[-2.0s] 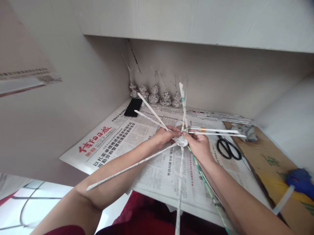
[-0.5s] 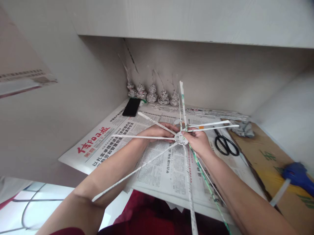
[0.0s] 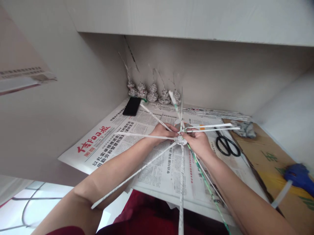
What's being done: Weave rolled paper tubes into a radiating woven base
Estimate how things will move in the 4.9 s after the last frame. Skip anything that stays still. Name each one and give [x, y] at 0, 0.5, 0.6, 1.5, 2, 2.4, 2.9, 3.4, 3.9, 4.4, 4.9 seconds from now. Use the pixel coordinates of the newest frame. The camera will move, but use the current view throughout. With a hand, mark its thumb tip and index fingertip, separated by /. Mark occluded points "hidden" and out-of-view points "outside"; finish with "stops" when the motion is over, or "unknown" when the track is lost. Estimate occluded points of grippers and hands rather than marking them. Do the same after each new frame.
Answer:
woven paper-tube base with radiating spokes: [182, 140] [181, 141] [181, 141] [179, 139] [182, 140] [180, 144] [179, 144] [180, 147] [180, 149] [181, 147] [181, 145]
left hand: [182, 136]/[178, 132] [180, 137]/[178, 129] [180, 137]/[179, 129] [180, 130]/[174, 131] [177, 140]/[179, 132] [183, 138]/[178, 136] [182, 138]/[177, 134] [182, 142]/[179, 140] [182, 145]/[179, 142] [182, 141]/[178, 138] [183, 141]/[178, 138]
right hand: [180, 132]/[182, 132] [179, 134]/[181, 131] [179, 134]/[181, 132] [180, 133]/[181, 135] [181, 132]/[182, 136] [178, 136]/[180, 140] [180, 137]/[181, 136] [216, 112]/[215, 113] [220, 112]/[221, 110] [208, 115]/[204, 125] [186, 130]/[189, 126]

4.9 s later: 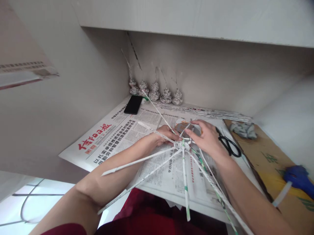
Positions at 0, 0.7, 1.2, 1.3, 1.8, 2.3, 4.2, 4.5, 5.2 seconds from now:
woven paper-tube base with radiating spokes: [183, 145] [183, 146] [181, 146] [182, 145] [182, 147] [186, 148] [180, 135] [178, 131] [180, 134]
left hand: [185, 140]/[180, 138] [185, 140]/[181, 138] [183, 140]/[181, 138] [184, 140]/[181, 138] [185, 141]/[182, 138] [189, 142]/[184, 139] [181, 132]/[178, 129] [178, 131]/[175, 127] [179, 132]/[177, 129]
right hand: [188, 130]/[191, 126] [187, 139]/[186, 140] [186, 140]/[183, 140] [184, 138]/[185, 139] [187, 130]/[190, 127] [196, 125]/[194, 123] [191, 150]/[189, 143] [207, 120]/[205, 114] [183, 136]/[182, 137]

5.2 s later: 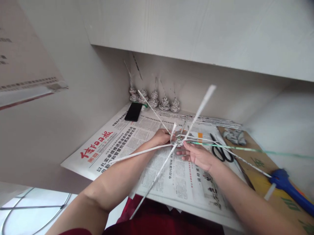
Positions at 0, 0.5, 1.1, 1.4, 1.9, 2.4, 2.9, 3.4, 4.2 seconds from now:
woven paper-tube base with radiating spokes: [179, 141] [179, 145] [181, 146] [181, 145] [181, 146] [180, 148] [179, 147] [180, 148] [180, 145]
left hand: [178, 139]/[176, 137] [177, 139]/[177, 138] [182, 140]/[180, 139] [184, 138]/[179, 141] [185, 140]/[180, 142] [184, 141]/[180, 139] [184, 139]/[179, 138] [183, 140]/[179, 139] [181, 138]/[175, 139]
right hand: [182, 144]/[181, 145] [179, 138]/[180, 138] [182, 138]/[183, 138] [182, 138]/[184, 137] [183, 139]/[186, 138] [181, 139]/[183, 137] [182, 138]/[182, 139] [182, 139]/[183, 138] [187, 137]/[188, 136]

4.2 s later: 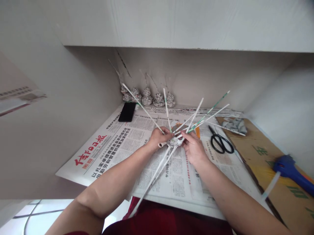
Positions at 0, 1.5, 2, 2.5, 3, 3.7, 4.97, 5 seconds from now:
right hand: [181, 132]/[183, 131] [177, 136]/[180, 136] [177, 135]/[178, 135] [181, 131]/[181, 135] [180, 133]/[178, 133] [177, 135]/[177, 131] stops

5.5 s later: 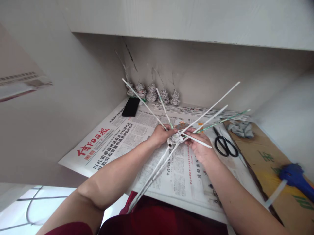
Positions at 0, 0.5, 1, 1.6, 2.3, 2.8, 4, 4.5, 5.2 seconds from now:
woven paper-tube base with radiating spokes: [176, 138] [176, 137] [176, 140] [175, 136] [176, 140] [179, 144] [178, 143] [169, 123] [180, 138]
left hand: [180, 130]/[175, 133] [182, 132]/[176, 134] [183, 135]/[177, 136] [179, 128]/[173, 130] [180, 132]/[177, 133] [182, 138]/[177, 139] [182, 138]/[180, 136] [171, 121]/[167, 122] [181, 129]/[177, 129]
right hand: [185, 132]/[186, 129] [187, 136]/[188, 120] [183, 136]/[182, 125] [189, 130]/[187, 131] [184, 136]/[184, 137] [182, 135]/[184, 137] [184, 134]/[182, 132] [190, 130]/[189, 129] [180, 132]/[180, 132]

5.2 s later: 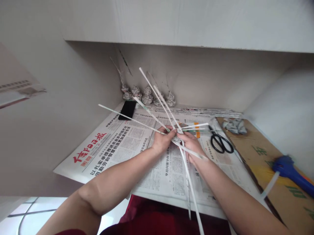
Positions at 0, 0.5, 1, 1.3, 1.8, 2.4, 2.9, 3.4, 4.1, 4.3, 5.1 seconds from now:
woven paper-tube base with radiating spokes: [177, 138] [181, 138] [187, 139] [184, 142] [183, 141] [183, 142] [184, 141] [180, 147] [179, 142] stops
left hand: [177, 130]/[174, 130] [183, 142]/[180, 133] [180, 139]/[180, 135] [182, 138]/[178, 137] [180, 136]/[177, 136] [181, 138]/[178, 136] [179, 141]/[179, 134] [182, 140]/[177, 137] [180, 136]/[175, 134] [180, 135]/[175, 133] [180, 136]/[177, 135]
right hand: [177, 132]/[176, 132] [182, 130]/[182, 132] [185, 130]/[186, 133] [182, 133]/[182, 136] [182, 133]/[182, 136] [181, 133]/[181, 137] [182, 133]/[182, 136] [177, 137]/[177, 138] [179, 134]/[181, 134] stops

